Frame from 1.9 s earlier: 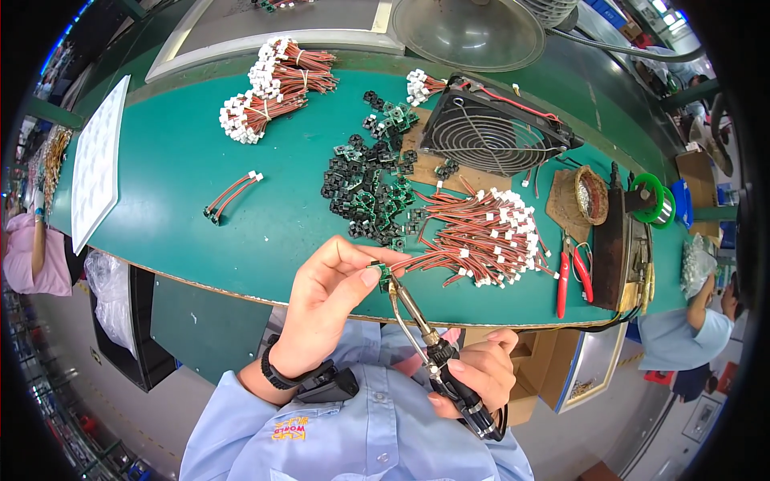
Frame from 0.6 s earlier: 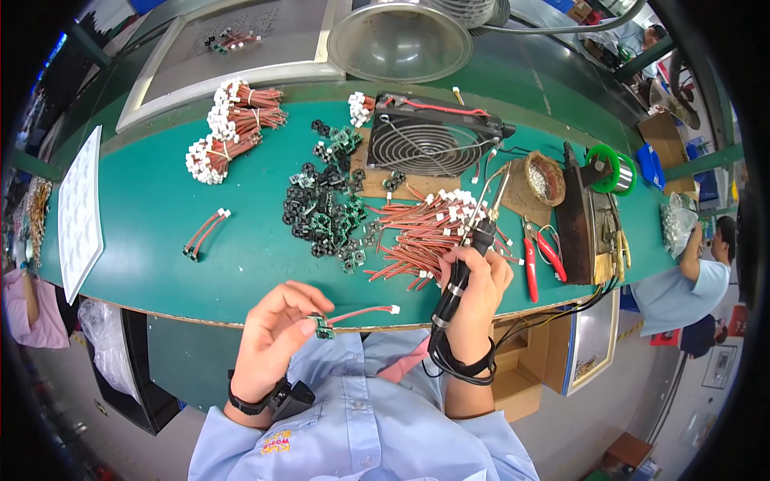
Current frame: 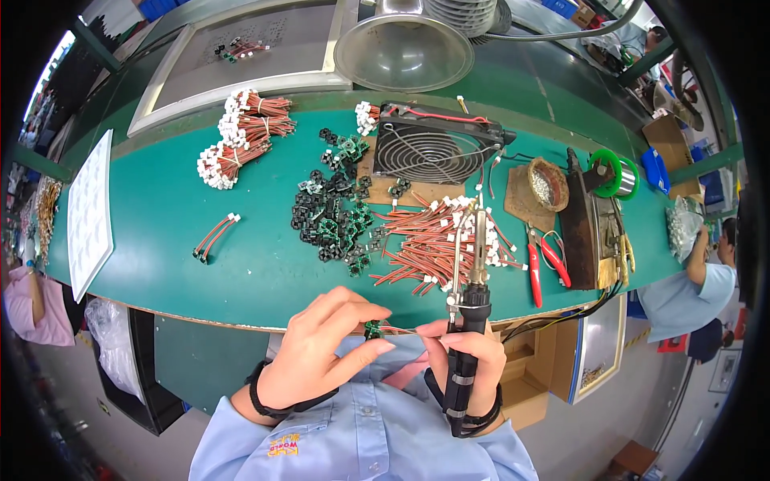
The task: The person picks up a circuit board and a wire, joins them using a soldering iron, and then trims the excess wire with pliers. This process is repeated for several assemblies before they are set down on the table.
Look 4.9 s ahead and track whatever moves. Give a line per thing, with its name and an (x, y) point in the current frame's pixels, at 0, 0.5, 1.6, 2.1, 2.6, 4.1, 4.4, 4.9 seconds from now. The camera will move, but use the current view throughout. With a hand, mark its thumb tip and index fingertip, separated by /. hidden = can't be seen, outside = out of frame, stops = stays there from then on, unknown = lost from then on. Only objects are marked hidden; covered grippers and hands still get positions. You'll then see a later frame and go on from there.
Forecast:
black soldering iron with solder feeder: (474, 307) (443, 302) (452, 288) (440, 291) (434, 295) stops
red wire with white connector: (407, 332) (400, 334) (400, 312) (401, 320) (396, 322) (395, 325) stops
left hand: (379, 339)/(383, 320) (379, 341)/(388, 333) (355, 315)/(377, 298) (349, 318)/(372, 307) (347, 320)/(372, 312) (348, 322)/(371, 313) stops
right hand: (423, 339)/(452, 333) (408, 345)/(418, 326) (394, 340)/(436, 322) (377, 354)/(413, 336) stops

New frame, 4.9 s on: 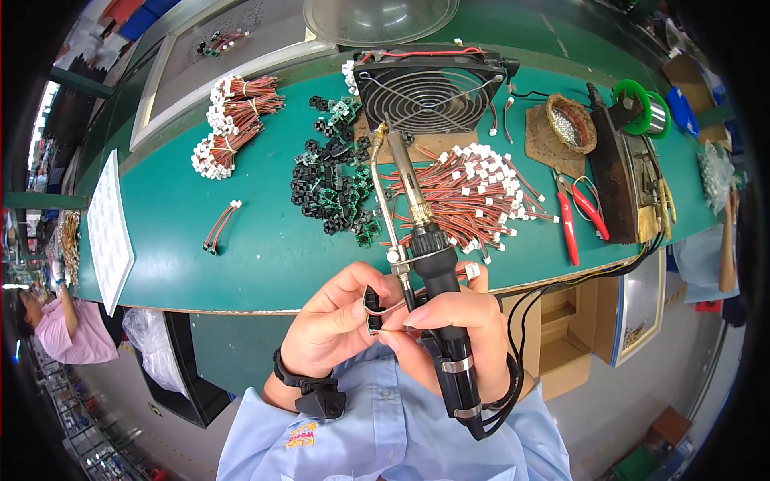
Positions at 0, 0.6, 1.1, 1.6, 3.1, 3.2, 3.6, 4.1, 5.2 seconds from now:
black soldering iron with solder feeder: (434, 261) (427, 264) (474, 243) (448, 337) (442, 337) (441, 337) (441, 342) (580, 246) (439, 340)
small green circuit board with red wire: (373, 309) (375, 310) (368, 303) (311, 255) hidden (319, 257) stops
red wire with white connector: (404, 302) (401, 311) (411, 283) (327, 217) hidden (326, 217) (323, 219) (333, 226) (329, 217)
left hand: (352, 303)/(377, 288) (360, 305)/(377, 288) (365, 302)/(374, 293) (320, 257)/(316, 261) unknown
right hand: (387, 336)/(412, 313) (396, 328)/(406, 308) (415, 311)/(451, 280) (433, 378)/(452, 347) (431, 376)/(439, 350) (428, 378)/(439, 352) (428, 381)/(439, 356) (548, 278)/(579, 248) (430, 385)/(441, 356)

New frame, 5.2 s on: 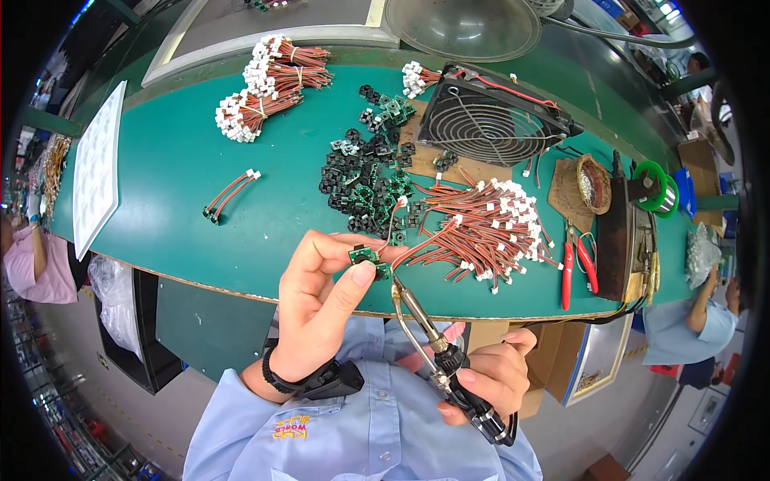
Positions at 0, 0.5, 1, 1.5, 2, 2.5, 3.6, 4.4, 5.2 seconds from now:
black soldering iron with solder feeder: (448, 358) (447, 359) (446, 359) (499, 359) (445, 263) (454, 270) (460, 296) (527, 294) (531, 286)
small green circuit board with red wire: (368, 261) (367, 261) (365, 260) (363, 258) (208, 227) stops
red wire with white connector: (391, 224) (390, 223) (394, 224) (398, 225) (220, 193) stops
red wire with white connector: hidden hidden hidden hidden hidden (413, 267) hidden hidden (472, 326)
right hand: (430, 399)/(451, 374) (428, 398)/(450, 373) (428, 400)/(451, 375) (472, 396)/(509, 364) (429, 292)/(427, 272) (425, 296)/(434, 279) (431, 325)/(451, 304) (462, 326)/(507, 317) (465, 332)/(520, 311)

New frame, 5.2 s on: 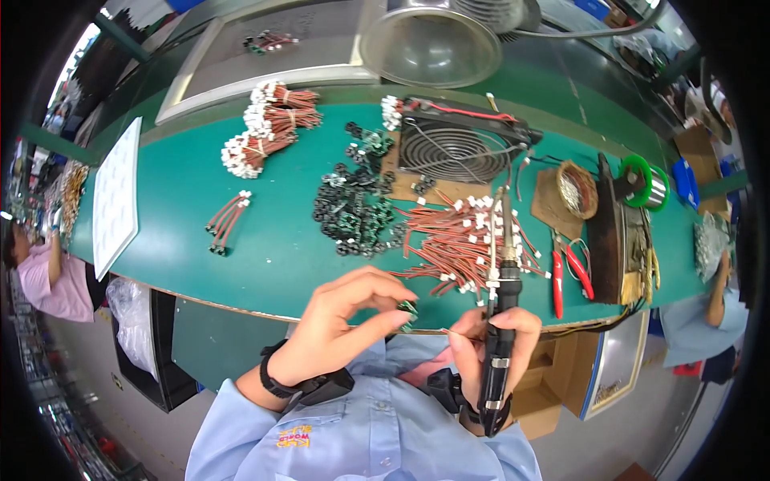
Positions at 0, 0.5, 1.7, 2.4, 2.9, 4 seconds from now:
black soldering iron with solder feeder: (505, 292) (476, 295) (460, 299) (458, 297) (451, 295) (453, 306)
small green circuit board: (407, 315) (400, 339) (395, 344) stops
red wire with white connector: (449, 333) (433, 342) (423, 350) (423, 350) (425, 349) (415, 357)
left hand: (393, 315)/(398, 296) (389, 333)/(401, 319) (389, 333)/(399, 324) (390, 332)/(399, 325) (390, 338)/(394, 325) (385, 341)/(400, 330)
right hand: (445, 340)/(494, 317) (415, 345)/(462, 321) (405, 353)/(443, 330) (404, 353)/(443, 328) (407, 353)/(443, 329) (410, 364)/(436, 343)

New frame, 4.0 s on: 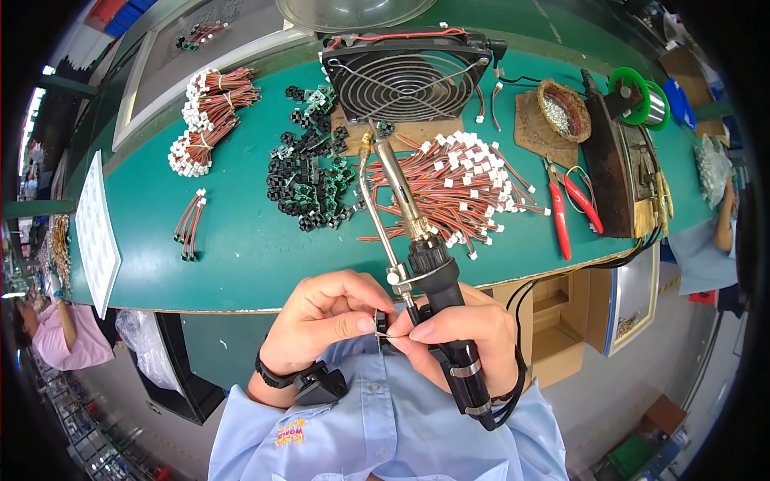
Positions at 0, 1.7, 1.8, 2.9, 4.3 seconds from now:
black soldering iron with solder feeder: (436, 271) (435, 333) (434, 333) (434, 338) (553, 268)
small green circuit board: (380, 329) (343, 261) (342, 261) (338, 264) (306, 274)
red wire with white connector: (402, 337) (373, 230) (372, 230) (370, 231) (349, 233)
left hand: (366, 322)/(381, 306) (344, 267)/(328, 260) (345, 267)/(329, 260) (342, 270)/(326, 263) (293, 273)/(284, 270)
right hand: (399, 345)/(417, 323) (430, 371)/(430, 349) (430, 372)/(431, 349) (427, 373)/(429, 358) (522, 247)/(544, 227)

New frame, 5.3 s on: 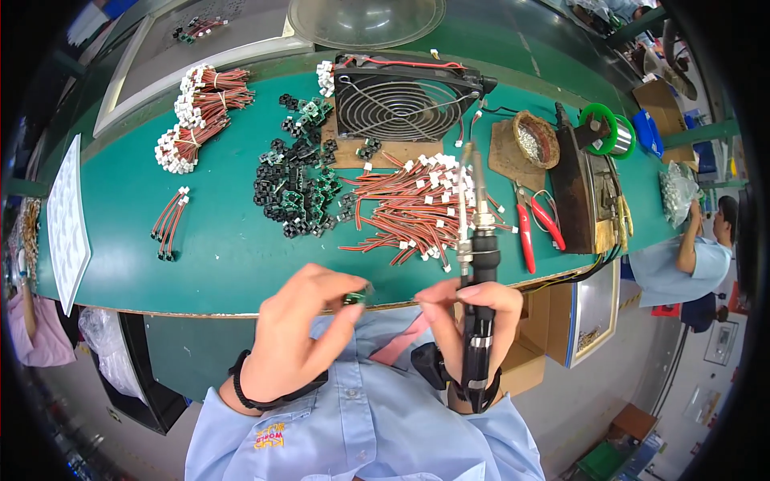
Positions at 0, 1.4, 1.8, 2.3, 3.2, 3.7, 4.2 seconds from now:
black soldering iron with solder feeder: (482, 267) (419, 270) (415, 275) (416, 275) (417, 268) (411, 267) (441, 257)
small green circuit board: (355, 297) (343, 310) (345, 311) stops
red wire with white connector: hidden (378, 304) (379, 306) (379, 306) (382, 305) (380, 308) (386, 284)
red wire with white connector: (419, 299) (360, 332) (358, 338) (361, 336) (364, 335) (370, 334) (378, 319)
left hand: (350, 308)/(348, 289) (325, 307)/(348, 280) (324, 304)/(350, 281) (327, 304)/(351, 280) (330, 311)/(349, 283) (336, 320)/(347, 290) (345, 311)/(338, 299)
right hand: (419, 308)/(459, 293) (362, 338)/(401, 315) (356, 344)/(397, 323) (356, 343)/(398, 319) (363, 344)/(392, 315) (367, 338)/(398, 311) (396, 316)/(429, 289)

